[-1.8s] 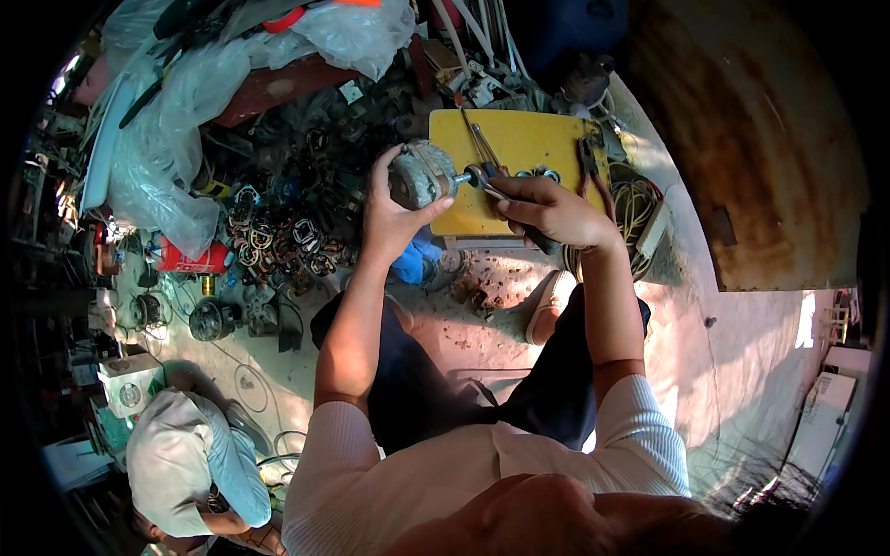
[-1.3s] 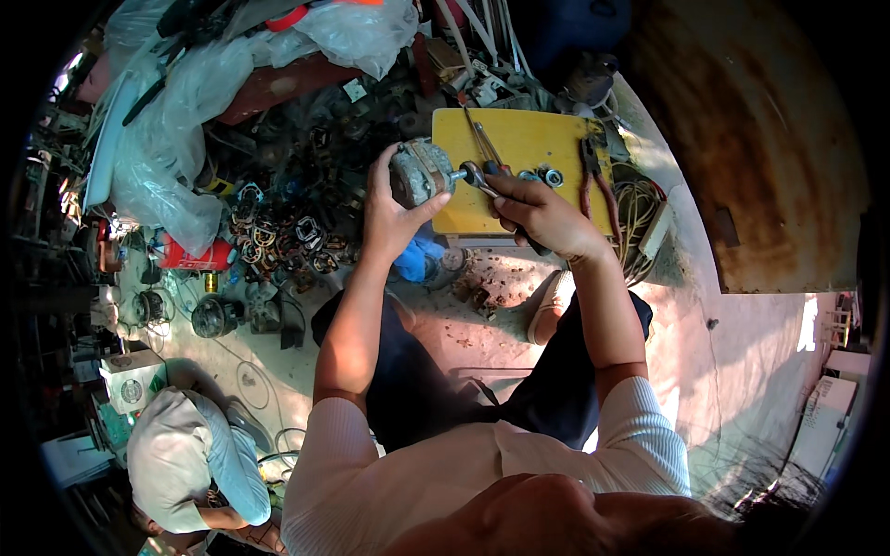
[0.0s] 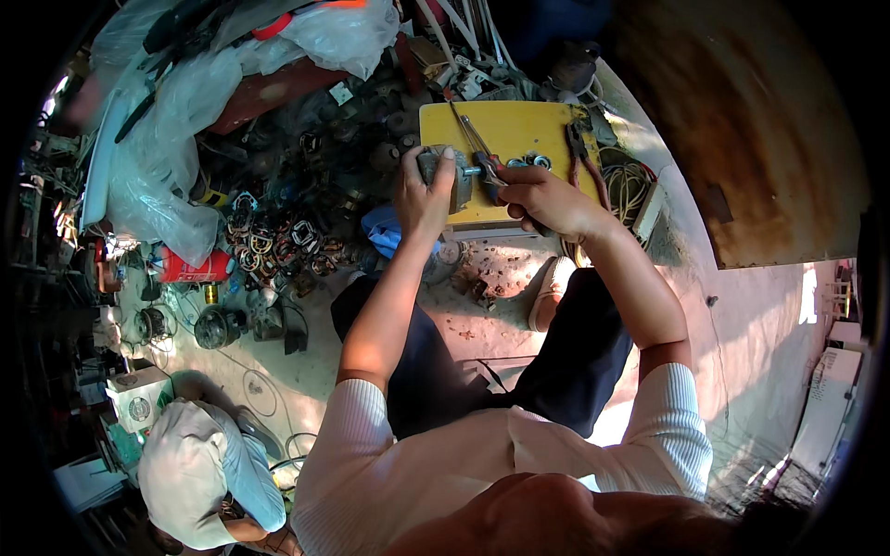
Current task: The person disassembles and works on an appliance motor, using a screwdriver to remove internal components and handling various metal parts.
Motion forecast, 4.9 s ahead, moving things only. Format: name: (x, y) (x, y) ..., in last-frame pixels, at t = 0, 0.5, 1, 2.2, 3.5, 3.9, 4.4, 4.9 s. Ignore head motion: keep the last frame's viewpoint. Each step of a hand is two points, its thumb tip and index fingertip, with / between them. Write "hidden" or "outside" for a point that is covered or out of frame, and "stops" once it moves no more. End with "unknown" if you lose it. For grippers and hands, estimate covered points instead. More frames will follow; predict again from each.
gray metal appliance motor: (442, 177) (466, 181) (474, 183) (473, 174) (461, 162) (461, 158) (468, 165) (471, 168)
ratchet wrench with dark handle: (515, 200) (504, 149) (526, 152) (511, 142) (489, 167) (493, 165) (494, 103) (507, 180)
left hand: (447, 154)/(425, 150) (458, 148)/(441, 143) (492, 208)/(471, 155) (488, 195)/(463, 146) (483, 185)/(445, 141) (484, 183)/(443, 127) (489, 191)/(451, 140) (489, 196)/(461, 144)
right hand: (495, 191)/(488, 190) (480, 147)/(487, 158) (507, 161)/(508, 162) (503, 144)/(500, 147) (492, 163)/(482, 130) (496, 163)/(485, 137) (477, 94)/(494, 101) (504, 193)/(507, 159)

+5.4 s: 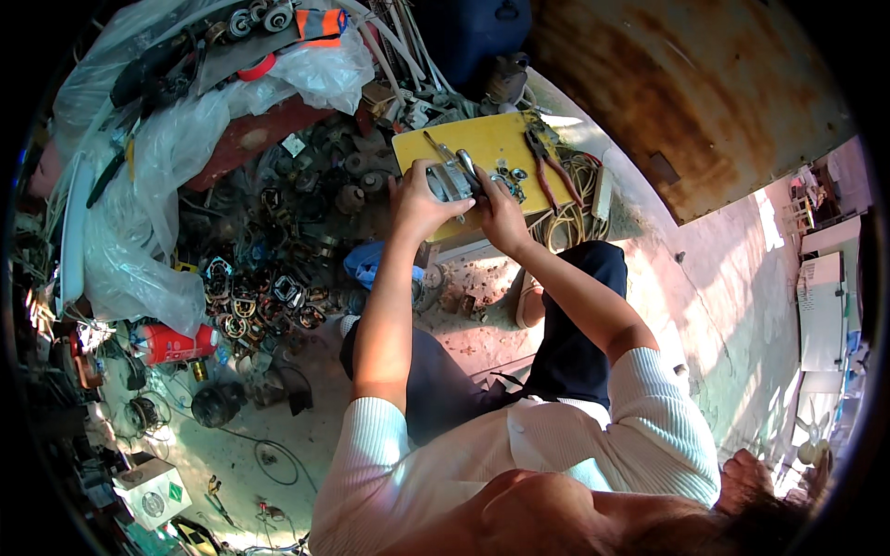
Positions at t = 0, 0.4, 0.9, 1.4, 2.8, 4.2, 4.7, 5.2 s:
gray metal appliance motor: (446, 188) (449, 193) (444, 189) (442, 196) (439, 220) (373, 190) (418, 191) (440, 195)
ratchet wrench with dark handle: (483, 189) (485, 185) (496, 185) (492, 181) (488, 227) (454, 218) (517, 251) (507, 224)
left hand: (467, 204)/(432, 164) (449, 180)/(442, 166) (416, 156)/(436, 156) (422, 164)/(435, 168) (426, 186)/(439, 187) (345, 168)/(357, 170) (428, 178)/(401, 166) (464, 210)/(421, 174)
right hand: (483, 199)/(477, 169) (483, 192)/(479, 163) (498, 191)/(487, 161) (491, 191)/(484, 166) (471, 182)/(460, 190) (442, 208)/(439, 190) (506, 244)/(495, 221) (497, 210)/(488, 185)

